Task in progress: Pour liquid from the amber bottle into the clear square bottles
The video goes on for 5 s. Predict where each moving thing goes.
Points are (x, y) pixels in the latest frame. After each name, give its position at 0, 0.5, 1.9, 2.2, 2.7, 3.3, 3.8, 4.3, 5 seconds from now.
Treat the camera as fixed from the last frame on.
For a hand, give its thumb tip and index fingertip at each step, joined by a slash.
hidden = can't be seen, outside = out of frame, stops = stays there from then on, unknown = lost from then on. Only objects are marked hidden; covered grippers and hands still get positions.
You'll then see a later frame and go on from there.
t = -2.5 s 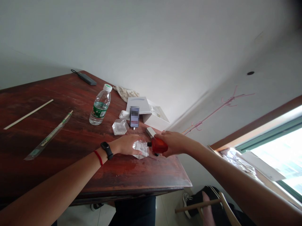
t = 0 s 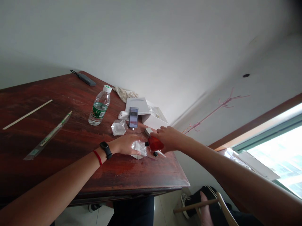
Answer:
amber bottle: (155, 143) (155, 143) (156, 146) (155, 149) (158, 133) (146, 133) (143, 135) stops
clear square bottle: (139, 149) (139, 149) (139, 149) (139, 149) (141, 149) (144, 154) (143, 156) stops
left hand: (140, 155)/(149, 141) (140, 156)/(149, 141) (139, 155)/(145, 142) (139, 155)/(146, 139) (138, 157)/(144, 137) (139, 163)/(147, 148) (136, 166)/(146, 149) stops
right hand: (161, 152)/(153, 138) (161, 150)/(152, 138) (160, 157)/(153, 141) (158, 160)/(151, 141) (155, 136)/(157, 124) (145, 134)/(146, 126) (141, 139)/(142, 127) (157, 132)/(146, 124) (152, 130)/(145, 131)

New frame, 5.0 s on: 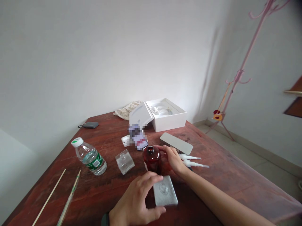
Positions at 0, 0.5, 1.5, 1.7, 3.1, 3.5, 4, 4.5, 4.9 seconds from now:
amber bottle: (152, 161) (152, 161) (152, 161) (152, 161) (152, 161) (152, 161) (151, 162) (148, 163) (144, 165)
clear square bottle: (165, 192) (165, 192) (165, 194) (163, 195) (163, 189) (170, 179) (172, 174) (171, 174) (168, 184)
left hand: (161, 214)/(163, 180) (162, 213)/(164, 180) (164, 213)/(163, 175) (162, 213)/(158, 173) (162, 208)/(154, 169) (144, 175)/(139, 161) (153, 178)/(143, 154) (150, 175)/(143, 155) (152, 177)/(140, 153)
right hand: (160, 145)/(154, 150) (165, 155)/(161, 144) (164, 142)/(162, 144) (167, 140)/(168, 150) (169, 206)/(163, 171) (172, 193)/(169, 163) (175, 183)/(171, 159) (175, 182)/(171, 159) (174, 199)/(166, 168)

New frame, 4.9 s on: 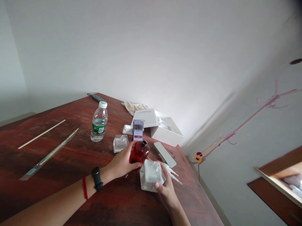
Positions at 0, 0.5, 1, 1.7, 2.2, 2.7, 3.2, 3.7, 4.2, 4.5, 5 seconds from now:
amber bottle: (140, 153) (139, 154) (138, 153) (140, 159) (138, 157) (137, 158) (139, 155) (140, 156) (138, 153) stops
clear square bottle: (152, 175) (153, 174) (160, 163) (152, 145) (148, 148) (148, 147) (152, 146) (155, 144) (154, 145) (155, 145) (158, 145)
left hand: (141, 165)/(141, 142) (142, 166)/(140, 143) (140, 162)/(139, 139) (141, 170)/(142, 145) (139, 171)/(139, 144) (137, 168)/(136, 143) (138, 163)/(136, 139) (140, 166)/(139, 143) (140, 161)/(138, 141) (140, 161)/(138, 141) (139, 158)/(138, 139)
right hand: (155, 185)/(154, 165) (156, 183)/(157, 164) (160, 167)/(164, 156) (150, 147)/(154, 141) (145, 152)/(150, 146) (145, 152)/(150, 145) (150, 148)/(154, 142) (154, 146)/(157, 141) (153, 146)/(155, 142) (154, 147)/(157, 141) (161, 144)/(158, 140)

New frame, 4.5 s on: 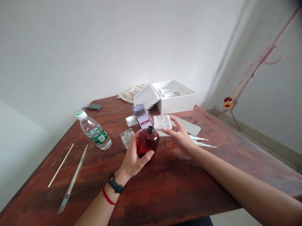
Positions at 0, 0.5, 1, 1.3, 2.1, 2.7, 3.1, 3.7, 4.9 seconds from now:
amber bottle: (147, 144) (146, 142) (146, 142) (147, 143) (147, 143) (147, 144) (148, 145) (148, 145) (152, 151)
clear square bottle: (163, 124) (167, 123) (168, 123) (169, 122) (168, 123) (168, 124) stops
left hand: (153, 151)/(142, 130) (151, 148)/(141, 129) (151, 148)/(142, 128) (151, 148)/(143, 129) (153, 151)/(145, 130) (154, 154)/(145, 132) (154, 155)/(146, 132) (156, 157)/(147, 133) (163, 178)/(152, 135)
right hand: (161, 128)/(164, 118) (169, 121)/(165, 117) (172, 120)/(164, 118) (174, 118)/(167, 116) (173, 119)/(164, 119) stops

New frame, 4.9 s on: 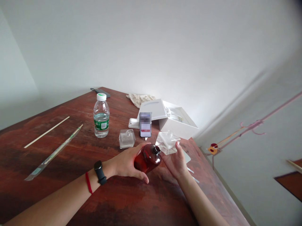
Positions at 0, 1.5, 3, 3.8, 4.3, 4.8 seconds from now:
left hand: (149, 189)/(153, 144) (152, 185)/(153, 144) (153, 171)/(154, 143) (150, 163)/(153, 141) (150, 164)/(153, 142) (151, 168)/(156, 148)

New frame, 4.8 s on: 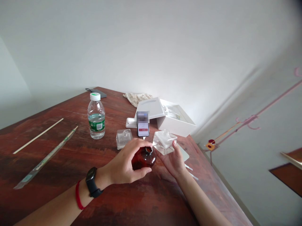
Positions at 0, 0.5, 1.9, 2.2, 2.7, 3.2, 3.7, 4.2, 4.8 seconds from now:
amber bottle: (144, 159) (144, 156) (146, 157) (143, 151) (145, 153) (145, 153) (145, 153) (153, 175) (153, 173)
left hand: (148, 168)/(153, 147) (145, 166)/(152, 142) (152, 172)/(152, 146) (147, 162)/(148, 141) (148, 166)/(150, 139) (149, 169)/(147, 141) (151, 169)/(148, 142) (158, 203)/(158, 159) (159, 204)/(161, 163)
right hand: (172, 140)/(165, 134) (173, 139)/(165, 134) (174, 139)/(164, 134) (173, 139)/(164, 134) (174, 139)/(165, 134) (174, 139)/(166, 134) (177, 140)/(168, 133) (178, 143)/(165, 140) (172, 144)/(158, 145)

